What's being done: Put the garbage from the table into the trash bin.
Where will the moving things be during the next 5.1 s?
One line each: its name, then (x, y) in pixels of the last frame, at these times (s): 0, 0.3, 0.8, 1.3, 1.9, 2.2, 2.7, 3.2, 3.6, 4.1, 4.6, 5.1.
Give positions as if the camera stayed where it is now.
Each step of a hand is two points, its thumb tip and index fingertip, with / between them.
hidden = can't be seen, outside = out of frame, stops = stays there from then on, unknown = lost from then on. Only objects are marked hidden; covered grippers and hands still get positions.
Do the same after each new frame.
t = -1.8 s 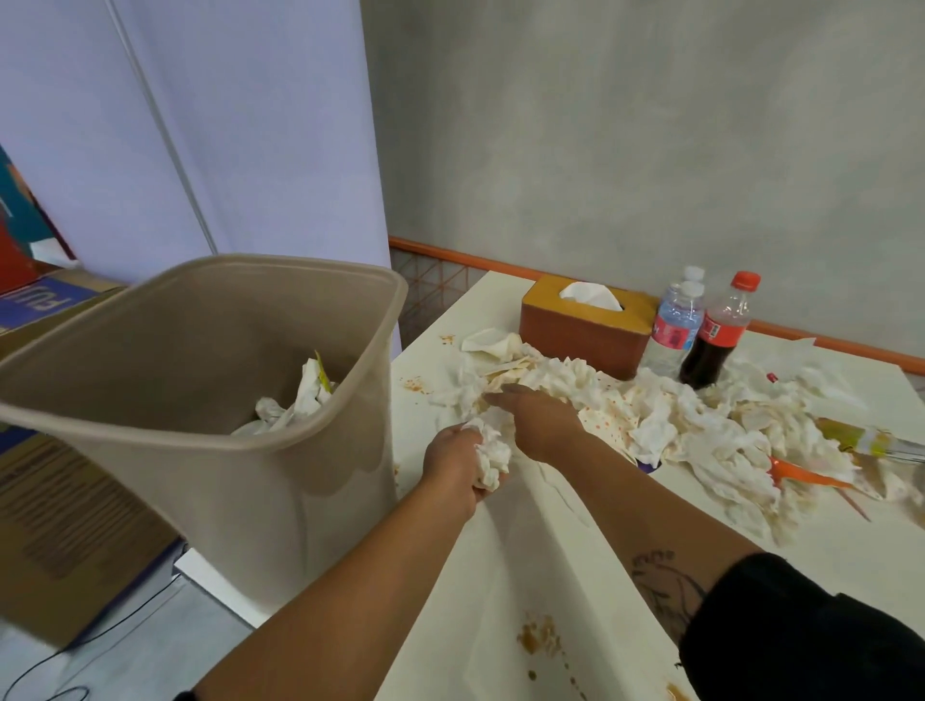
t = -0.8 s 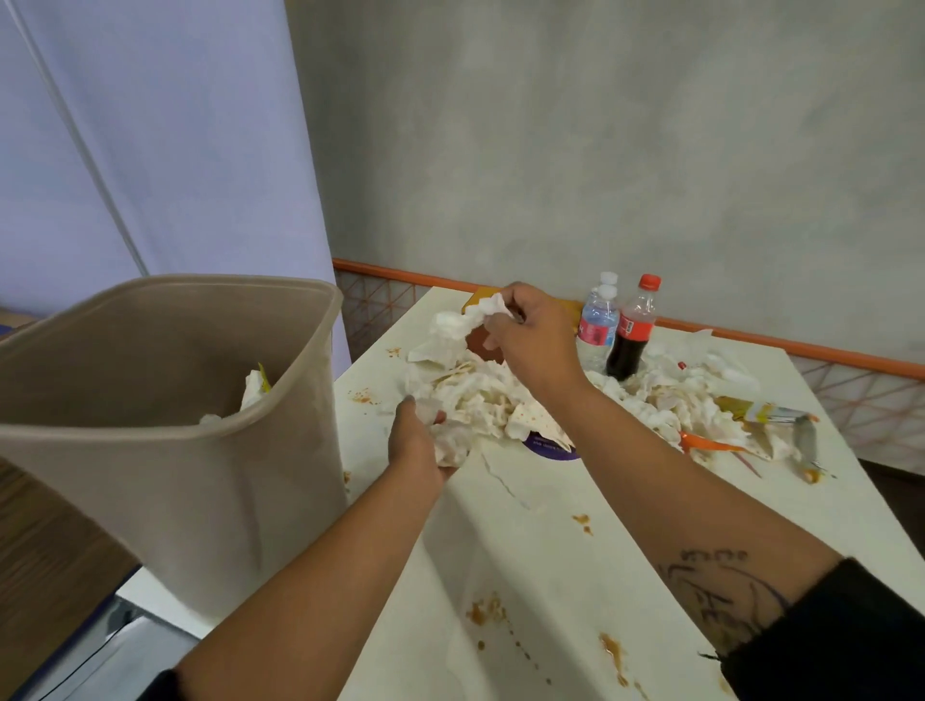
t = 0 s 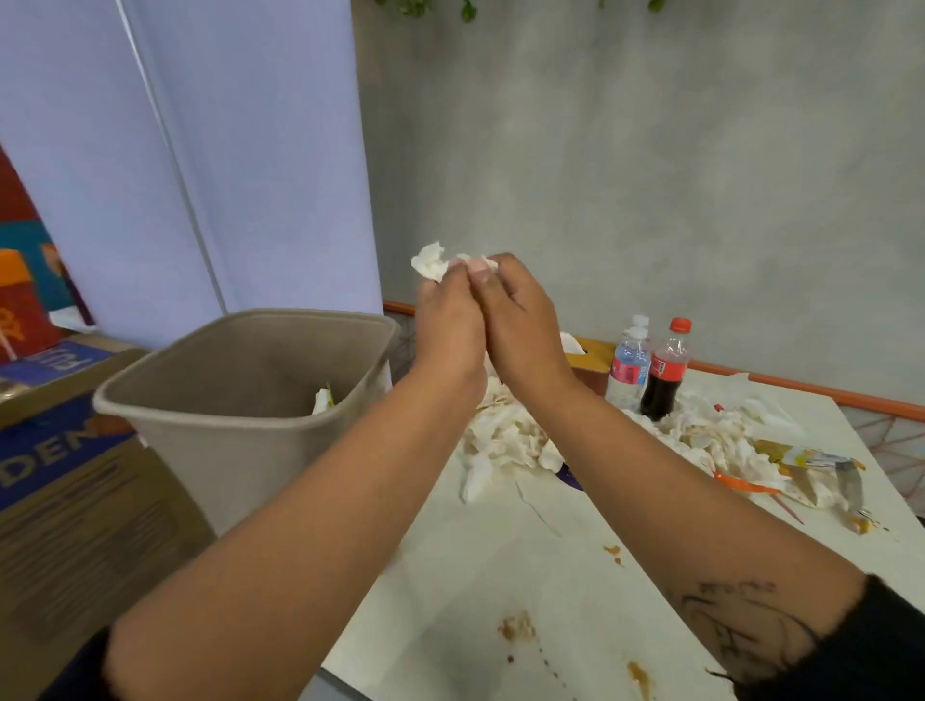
crumpled white tissue wad: (441, 264) (332, 267) (295, 397) hidden hidden hidden hidden hidden hidden hidden hidden hidden
bunch of crumpled white napkins: hidden hidden hidden hidden hidden hidden (495, 447) (499, 449) (467, 445) (478, 440) (503, 424) (497, 438)
left hand: (466, 262)/(484, 273) (331, 253)/(340, 248) (256, 336)/(264, 325) (406, 235)/(411, 222) (534, 390)/(529, 373) (501, 449)/(497, 433) (485, 489)/(485, 474) (487, 415)/(503, 415) (466, 445)/(475, 443) (456, 445)/(467, 460) (456, 460)/(476, 443) (471, 370)/(514, 389)
right hand: (475, 262)/(466, 291) (330, 252)/(333, 260) (278, 320)/(273, 323) (409, 269)/(403, 268) (534, 420)/(535, 420) (540, 498)/(548, 492) (546, 498)/(549, 503) (504, 428)/(501, 431) (486, 441)/(476, 438) (520, 417)/(507, 387) (540, 383)/(526, 378) (499, 416)/(488, 413)

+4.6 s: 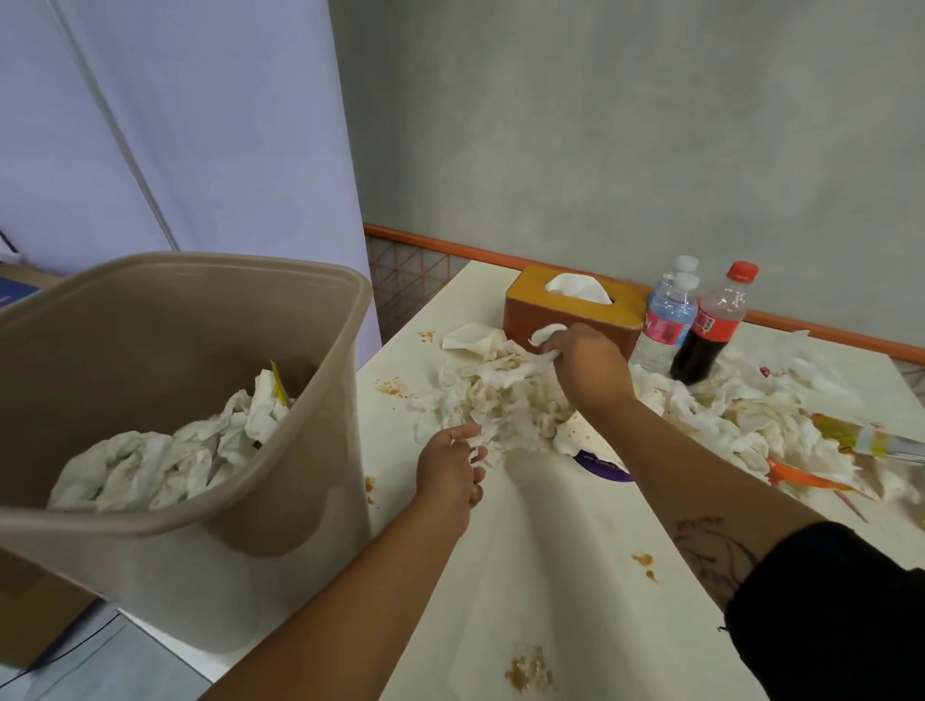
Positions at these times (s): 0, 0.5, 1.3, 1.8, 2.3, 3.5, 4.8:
bunch of crumpled white napkins: (513, 393) (511, 431) (504, 457) (496, 448) (473, 474) (517, 346) (226, 375)
left hand: (456, 449)/(482, 429) (481, 347)/(540, 374) (492, 402)/(514, 410) (471, 381)/(517, 396) (460, 439)/(464, 450) (504, 296)/(526, 321) (188, 380)/(214, 346)
right hand: (564, 349)/(545, 340) (518, 410)/(502, 405) (532, 430)/(533, 434) (489, 411)/(481, 410) (497, 436)/(478, 403) (547, 330)/(529, 294) (250, 343)/(253, 333)

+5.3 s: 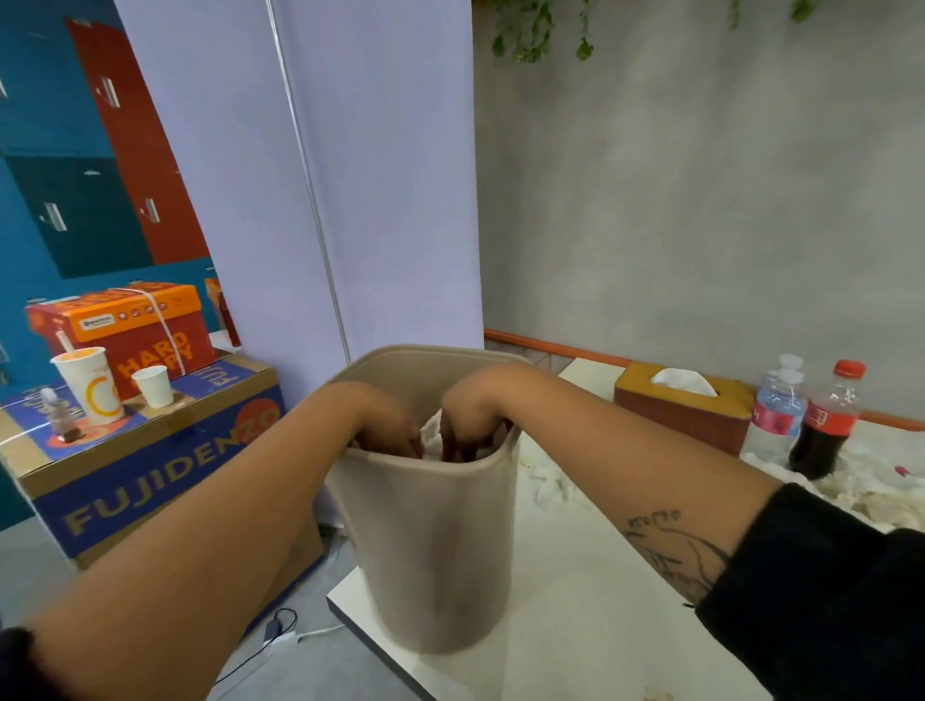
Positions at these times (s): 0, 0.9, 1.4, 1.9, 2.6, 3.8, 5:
bunch of cream paper pieces: hidden hidden hidden (608, 452) (644, 432) (587, 514) (649, 514)
left hand: (419, 461)/(414, 458) (681, 351)/(671, 336) (624, 481)/(623, 470) (606, 506)/(607, 498) (638, 469)/(634, 471) (582, 479)/(567, 487) (639, 459)/(662, 482)
right hand: (454, 457)/(455, 456) (685, 378)/(686, 388) (683, 473)/(669, 471) (663, 469)/(640, 453) (690, 420)/(679, 417) (616, 457)/(615, 459) (634, 443)/(627, 453)

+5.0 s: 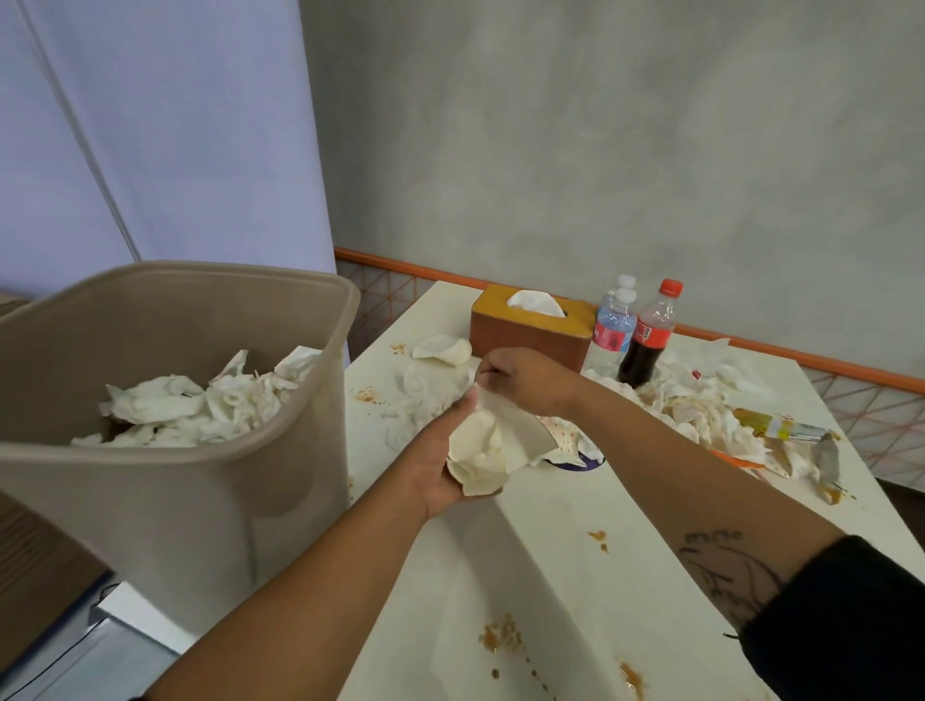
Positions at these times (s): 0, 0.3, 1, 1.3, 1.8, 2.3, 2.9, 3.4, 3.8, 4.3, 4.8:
bunch of cream paper pieces: (494, 445) (477, 457) (440, 436) (437, 437) (447, 421) (511, 308) (197, 207) (159, 391) (184, 412) stops
curled cream paper piece: (442, 348) (442, 348) (442, 348) (432, 348) (449, 345) (547, 220) (301, 118) (243, 367) (260, 363) stops
left hand: (484, 391)/(507, 411) (478, 449)/(484, 439) (445, 428)/(419, 425) (442, 428)/(414, 424) (454, 409)/(421, 412) (524, 305)/(487, 302) (227, 175)/(134, 144) (197, 409)/(212, 360) (194, 346)/(208, 335) (461, 177)/(492, 155) (468, 397)/(474, 370)
right hand: (482, 372)/(475, 383) (451, 397)/(450, 403) (448, 370)/(442, 360) (453, 370)/(442, 368) (469, 339)/(461, 337) (564, 219)/(577, 217) (263, 136)/(294, 24) (229, 368)/(217, 364) (239, 306)/(213, 315) (484, 222)/(471, 239) (500, 383)/(498, 364)

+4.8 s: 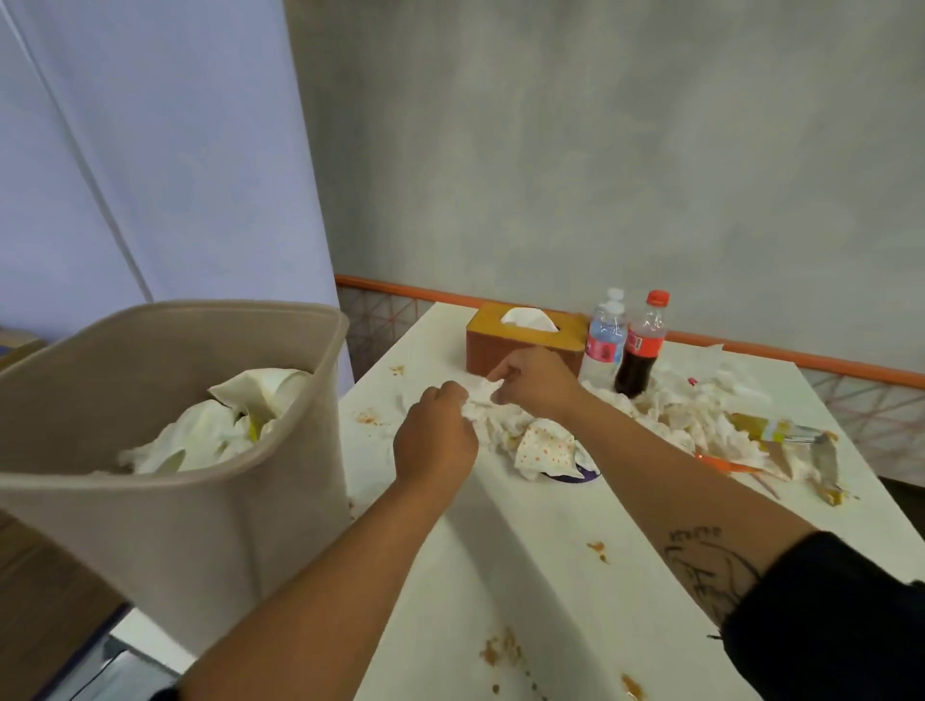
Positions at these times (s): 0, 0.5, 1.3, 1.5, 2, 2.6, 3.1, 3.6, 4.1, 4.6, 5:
wad of stained tissue scraps: (487, 412) (410, 428) (430, 421) (431, 407) (439, 468) (437, 468) (466, 456) (450, 484) (430, 479) (442, 467) (460, 449)
left hand: (459, 414)/(465, 388) (424, 473)/(425, 445) (420, 418)/(424, 419) (432, 387)/(448, 407) (445, 450)/(445, 453) (435, 451)/(444, 446) (458, 410)/(479, 416) (451, 453)/(446, 461) (435, 446)/(430, 456) (443, 439)/(436, 447) (453, 414)/(454, 427)
right hand: (491, 399)/(488, 381) (410, 442)/(406, 394) (425, 400)/(441, 410) (428, 397)/(433, 425) (479, 421)/(457, 389) (471, 404)/(461, 399) (471, 451)/(462, 433) (507, 400)/(489, 388) (478, 399)/(457, 389) (473, 385)/(462, 377) (473, 386)/(469, 373)

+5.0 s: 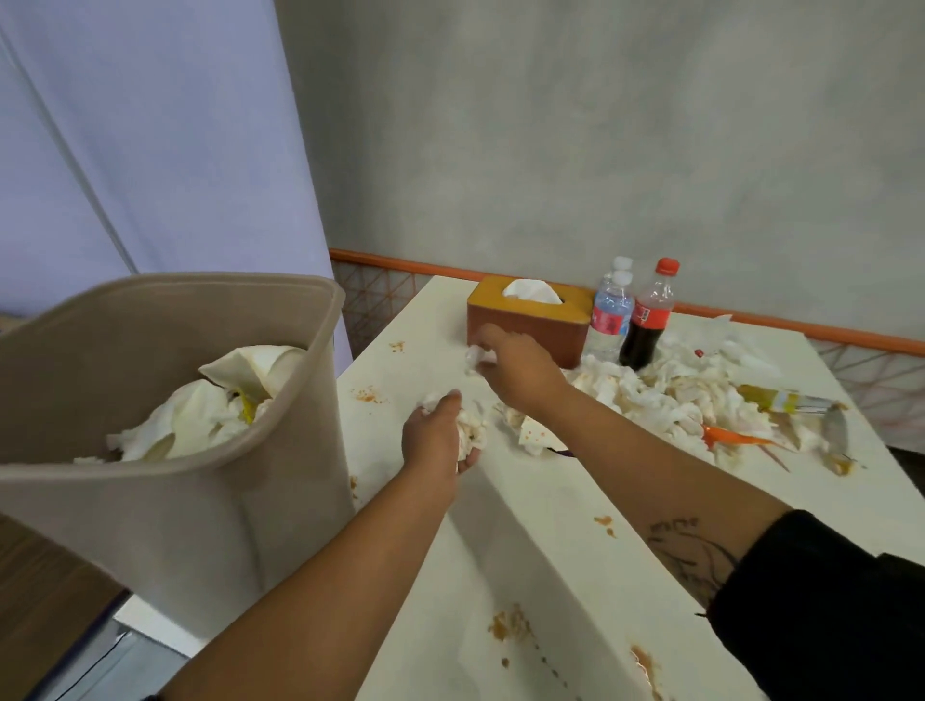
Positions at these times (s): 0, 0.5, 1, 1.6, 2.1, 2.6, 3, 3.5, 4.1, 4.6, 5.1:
beige plastic trash bin: (188, 463) (188, 463) (188, 463) (188, 463) (188, 463) (188, 463) (188, 463) (188, 463) (196, 433) (443, 371) (462, 411)
wad of stained tissue scraps: (465, 426) (474, 425) (515, 461) (277, 293) (166, 347) (213, 407) (212, 418) hidden hidden hidden hidden
left hand: (458, 390)/(459, 404) (451, 380)/(466, 392) (508, 381)/(546, 402) (313, 245)/(336, 243) (171, 345)/(182, 349) (167, 435)/(227, 398) (165, 476)/(209, 464) (144, 313)/(164, 296) (5, 304)/outside (266, 247)/(296, 230) (343, 279)/(360, 267)
right hand: (478, 360)/(474, 348) (486, 410)/(475, 390) (504, 413)/(494, 399) (241, 287)/(275, 226) (194, 356)/(197, 305) (262, 432)/(275, 415) (269, 450)/(293, 442) (255, 279)/(273, 256) (344, 310)/(324, 313) (605, 250)/(611, 248) (602, 320)/(596, 328)

